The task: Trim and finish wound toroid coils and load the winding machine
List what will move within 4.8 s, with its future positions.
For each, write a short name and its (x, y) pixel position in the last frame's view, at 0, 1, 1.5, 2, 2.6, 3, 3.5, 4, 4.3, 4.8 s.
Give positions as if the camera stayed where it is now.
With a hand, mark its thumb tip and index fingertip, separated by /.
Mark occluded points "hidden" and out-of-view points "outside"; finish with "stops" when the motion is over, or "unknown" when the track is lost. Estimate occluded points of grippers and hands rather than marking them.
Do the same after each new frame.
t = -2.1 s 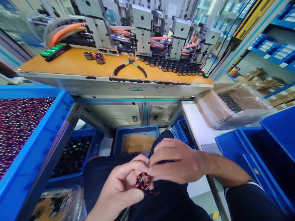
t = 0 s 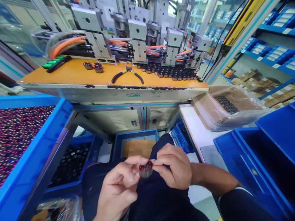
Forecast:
red-wound toroid coil: (146, 169) (148, 166) (143, 165) (141, 162) (146, 156) (147, 159) (137, 163) (126, 171) (107, 165) (80, 174)
green and black cutting pliers: (129, 72) (129, 72) (129, 72) (129, 72) (129, 72) (129, 72) (129, 72) (129, 72) (129, 72) (132, 82)
left hand: (138, 188)/(135, 177) (145, 169)/(152, 165) (144, 169)/(135, 164) (142, 170)/(133, 165) (142, 166)/(137, 153) (146, 166)/(147, 156) (137, 168)/(140, 162) (121, 180)/(127, 177) (105, 174)/(108, 169) (82, 183)/(78, 179)
right hand: (155, 166)/(154, 168) (156, 167)/(154, 169) (152, 159)/(152, 164) (143, 171)/(142, 166) (152, 157)/(151, 154) (151, 171)/(151, 165) (168, 144)/(166, 145) (135, 165)/(141, 172) (111, 74)/(127, 70) (140, 94)/(135, 84)

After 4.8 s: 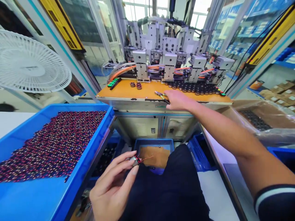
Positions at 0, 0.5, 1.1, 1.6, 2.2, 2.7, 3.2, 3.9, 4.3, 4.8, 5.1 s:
red-wound toroid coil: (135, 161) (150, 160) (155, 166) (155, 165) (158, 163) (157, 166) (156, 165) (142, 162) (121, 172) (31, 191) (45, 186)
green and black cutting pliers: (163, 96) (181, 175) (176, 179) (177, 180) (182, 180) (177, 179) (177, 179) (175, 113) (166, 84) (157, 86) (157, 86)
left hand: (135, 168)/(136, 164) (149, 169)/(152, 164) (151, 174)/(154, 170) (151, 172)/(155, 168) (154, 173)/(149, 167) (152, 176)/(147, 170) (153, 176)/(145, 168) (139, 164)/(138, 153) (118, 172)/(122, 163) (45, 187)/(43, 184) (56, 184)/(56, 181)
right hand: (169, 106)/(165, 98) (186, 191)/(173, 168) (187, 197)/(166, 172) (187, 198)/(166, 180) (197, 204)/(173, 177) (192, 207)/(169, 184) (191, 203)/(173, 192) (179, 125)/(170, 108) (158, 90)/(160, 86) stops

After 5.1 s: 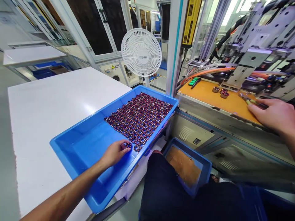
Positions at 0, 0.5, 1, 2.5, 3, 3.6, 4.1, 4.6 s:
red-wound toroid coil: (224, 95) (224, 95) (224, 95) (242, 219) outside outside outside outside
green and black cutting pliers: (251, 101) (252, 102) (254, 104) (259, 108) stops
left hand: (133, 148)/(132, 145) (136, 151)/(132, 143) (180, 123)/(170, 110) outside/(260, 215) outside outside outside outside
right hand: (248, 107)/(256, 103) (249, 105)/(255, 104) (247, 107)/(251, 104) outside outside outside outside outside

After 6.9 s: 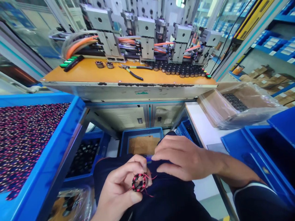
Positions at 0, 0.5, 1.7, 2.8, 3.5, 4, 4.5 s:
red-wound toroid coil: (140, 182) (143, 184) (150, 173) (148, 155) stops
left hand: (142, 197)/(143, 176) (147, 196)/(148, 177) (128, 182)/(148, 165) (144, 168)/(141, 162) (147, 164)/(142, 158) (150, 162)/(143, 156) (145, 163)/(137, 150)
right hand: (156, 177)/(152, 169) (150, 190)/(152, 183) (159, 175)/(156, 175) (159, 153)/(159, 156) (162, 153)/(161, 157) (157, 155)/(161, 159) (150, 166)/(147, 156)

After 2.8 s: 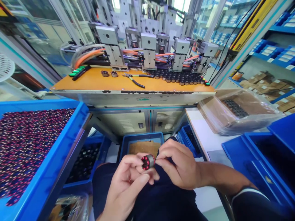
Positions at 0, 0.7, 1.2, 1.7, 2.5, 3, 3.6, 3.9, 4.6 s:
red-wound toroid coil: (147, 162) (150, 160) (149, 162) (149, 162) (151, 161) (148, 161) (95, 162) (85, 169) (113, 169)
green and black cutting pliers: (134, 78) (134, 78) (134, 78) (134, 78) (134, 78) (134, 78) (134, 78) (134, 82) (162, 165)
left hand: (144, 175)/(141, 169) (147, 170)/(142, 164) (150, 169)/(143, 162) (145, 170)/(137, 157) (150, 167)/(153, 158) (145, 168)/(147, 163) (96, 169)/(92, 167) (86, 175)/(81, 172) (113, 177)/(111, 172)
right hand: (159, 160)/(158, 163) (161, 160)/(160, 164) (157, 162)/(160, 166) (150, 173)/(147, 163) (154, 170)/(155, 161) (153, 154)/(158, 163) (126, 80)/(131, 70) (130, 88)/(137, 85) (169, 177)/(153, 159)

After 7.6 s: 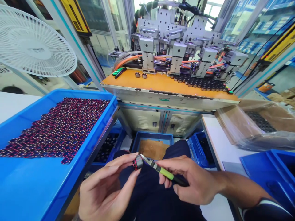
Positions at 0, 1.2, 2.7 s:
red-wound toroid coil: (138, 162) (136, 161) (46, 166)
green and black cutting pliers: (164, 172) (163, 164) hidden
left hand: (135, 173)/(118, 167) (134, 172)/(120, 161) (61, 164)/(56, 161)
right hand: (175, 192)/(151, 164) (173, 183)/(153, 171) unknown

